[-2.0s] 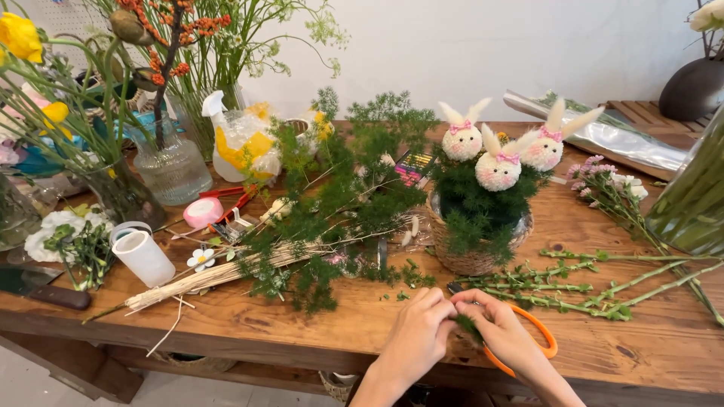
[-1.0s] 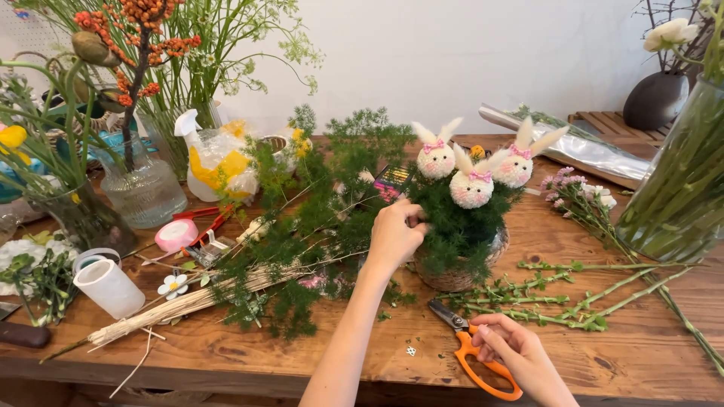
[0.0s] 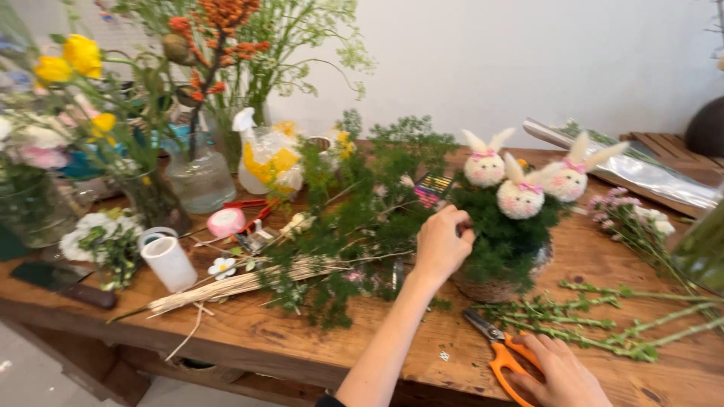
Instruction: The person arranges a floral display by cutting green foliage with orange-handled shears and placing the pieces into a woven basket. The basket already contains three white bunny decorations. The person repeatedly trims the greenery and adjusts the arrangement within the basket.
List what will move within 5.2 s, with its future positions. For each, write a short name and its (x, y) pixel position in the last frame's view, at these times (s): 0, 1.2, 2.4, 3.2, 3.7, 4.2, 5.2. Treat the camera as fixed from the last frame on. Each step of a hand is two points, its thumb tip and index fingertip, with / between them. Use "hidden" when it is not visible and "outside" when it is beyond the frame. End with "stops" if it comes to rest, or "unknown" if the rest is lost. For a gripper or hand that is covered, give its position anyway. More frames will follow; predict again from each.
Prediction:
orange-handled shears: (505, 354) (371, 235) (400, 238) (415, 284) (485, 347) stops
small green fern sprig: hidden hidden (390, 167) (404, 164) (565, 319) (605, 270) (581, 276)
left hand: (468, 232)/(471, 232) (322, 233)/(317, 228) (398, 197)/(401, 191) (408, 193)/(407, 200) (539, 330)/(548, 338) (491, 327)/(496, 318) (473, 330)/(480, 322)
right hand: (507, 370)/(516, 345) (372, 253)/(378, 223) (391, 244)/(416, 230) (415, 294)/(424, 269) (544, 348)/(542, 324) (579, 273)/(580, 269) (558, 269)/(558, 268)

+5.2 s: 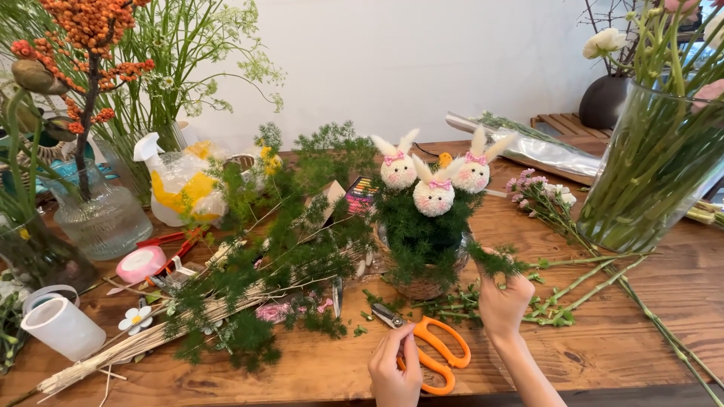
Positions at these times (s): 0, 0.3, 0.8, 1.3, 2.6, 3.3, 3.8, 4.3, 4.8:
orange-handled shears: (425, 345) (425, 345) (425, 345) (425, 345) (413, 353) (413, 350) (413, 341) (403, 332) (336, 266)
large asparagus fern branch: (287, 240) (287, 240) (287, 240) (287, 240) (287, 240) (287, 240) (287, 232) (283, 211) (289, 226)
small green fern sprig: (498, 262) (498, 263) (490, 267) (475, 273) (491, 269) stops
left hand: (408, 335)/(415, 326) (408, 336)/(415, 326) (409, 336)/(415, 326) (409, 335)/(415, 327) (365, 328)/(374, 316) (279, 238)/(288, 237) (322, 229)/(328, 224) (271, 189)/(292, 183) (307, 197)/(311, 199)
right hand: (478, 259)/(478, 258) (479, 259)/(479, 255) (475, 261)/(479, 251) (471, 263)/(466, 255) (419, 381)/(421, 329) (416, 362)/(426, 335) (413, 365)/(431, 338) (391, 347)/(409, 336) (331, 262)/(334, 261)

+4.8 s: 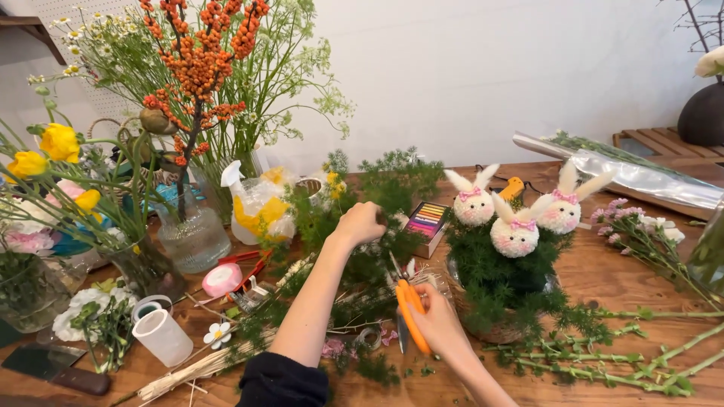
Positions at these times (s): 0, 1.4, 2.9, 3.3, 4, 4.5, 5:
orange-handled shears: (408, 304) (413, 331) (490, 395) stops
large asparagus fern branch: (360, 258) (346, 278) stops
branching green fern sprig: (398, 187) (394, 193) (681, 315) (696, 327) (587, 255) (572, 262) (591, 295)
left hand: (377, 229)/(380, 231) (388, 222)/(390, 225) (668, 357)/(664, 352) (678, 360)/(678, 351) (556, 389)/(552, 364) (538, 391)/(541, 382) (527, 398)/(533, 392)
right hand: (402, 298)/(404, 297) (404, 324)/(412, 302) outside/(723, 344) (670, 368)/(643, 335) (558, 280)/(552, 274) (568, 289)/(559, 288) (563, 291)/(558, 277)

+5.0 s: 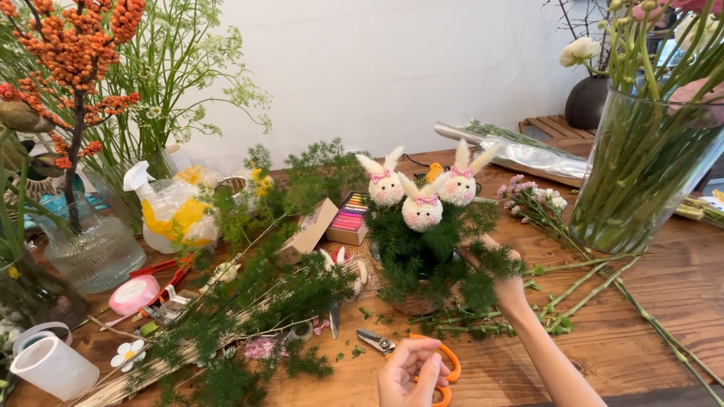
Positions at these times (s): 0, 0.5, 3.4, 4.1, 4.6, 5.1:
branching green fern sprig: (489, 254) (490, 247) (457, 219) (455, 218) (451, 215) (459, 210)
right hand: (467, 254)/(462, 242) (473, 254)/(463, 239) (512, 257)/(504, 237) (502, 261)/(493, 239) (474, 242)/(465, 220) (457, 220)/(449, 200)

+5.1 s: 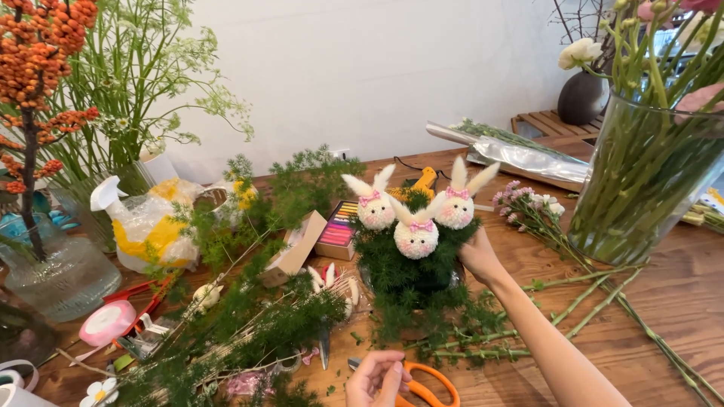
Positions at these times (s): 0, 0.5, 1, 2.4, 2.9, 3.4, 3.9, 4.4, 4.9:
orange-handled shears: (412, 382) (412, 382) outside hidden hidden (339, 352) (287, 233) (294, 206) (290, 205)
large asparagus fern branch: (256, 288) (256, 288) (256, 288) (272, 271) (258, 277) (256, 244) (244, 274) (244, 271) (238, 273)
bushy green fern sprig: hidden hidden hidden hidden hidden (323, 107) (321, 134) stops
left hand: (401, 362)/(407, 358) (329, 384)/(336, 370) (296, 378)/(293, 356) (311, 177)/(317, 170) (312, 198)/(308, 191) (290, 158)/(295, 169) (286, 192)/(294, 197) stops
right hand: (454, 245)/(444, 222) (496, 296)/(486, 295) outside/(399, 381) unknown

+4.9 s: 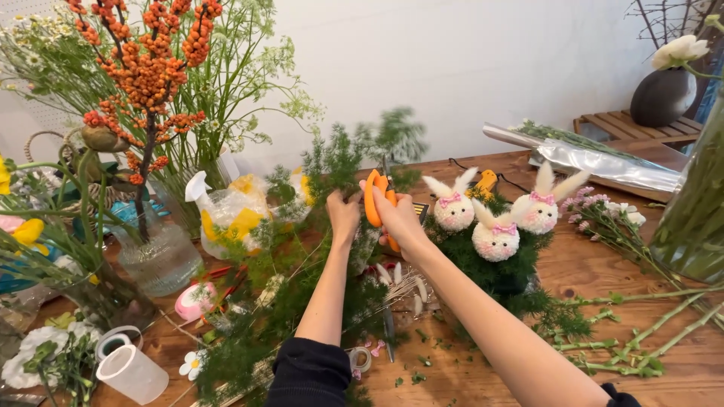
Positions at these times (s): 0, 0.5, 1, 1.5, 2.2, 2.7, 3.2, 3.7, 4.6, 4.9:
orange-handled shears: (378, 201) (381, 205) (382, 202) (380, 206) (394, 215) (379, 299) (484, 405) outside stops
bushy green fern sprig: (396, 138) (400, 145) (400, 140) (398, 142) (412, 147) (375, 104) (500, 368) (567, 329) (555, 320) (550, 316)
left hand: (360, 192)/(363, 196) (356, 199)/(359, 199) (359, 198)/(359, 204) (358, 201)/(359, 204) (404, 163)/(400, 152) (381, 127)/(384, 121) (505, 372)/(496, 368) (530, 320)/(537, 326) (524, 317)/(525, 314) (510, 311)/(514, 314)
right hand: (369, 186)/(386, 201) (372, 196)/(390, 204) (369, 194)/(393, 198) (376, 202)/(398, 203) (381, 205)/(402, 206) (371, 286)/(370, 283) outside/(479, 391) outside outside outside

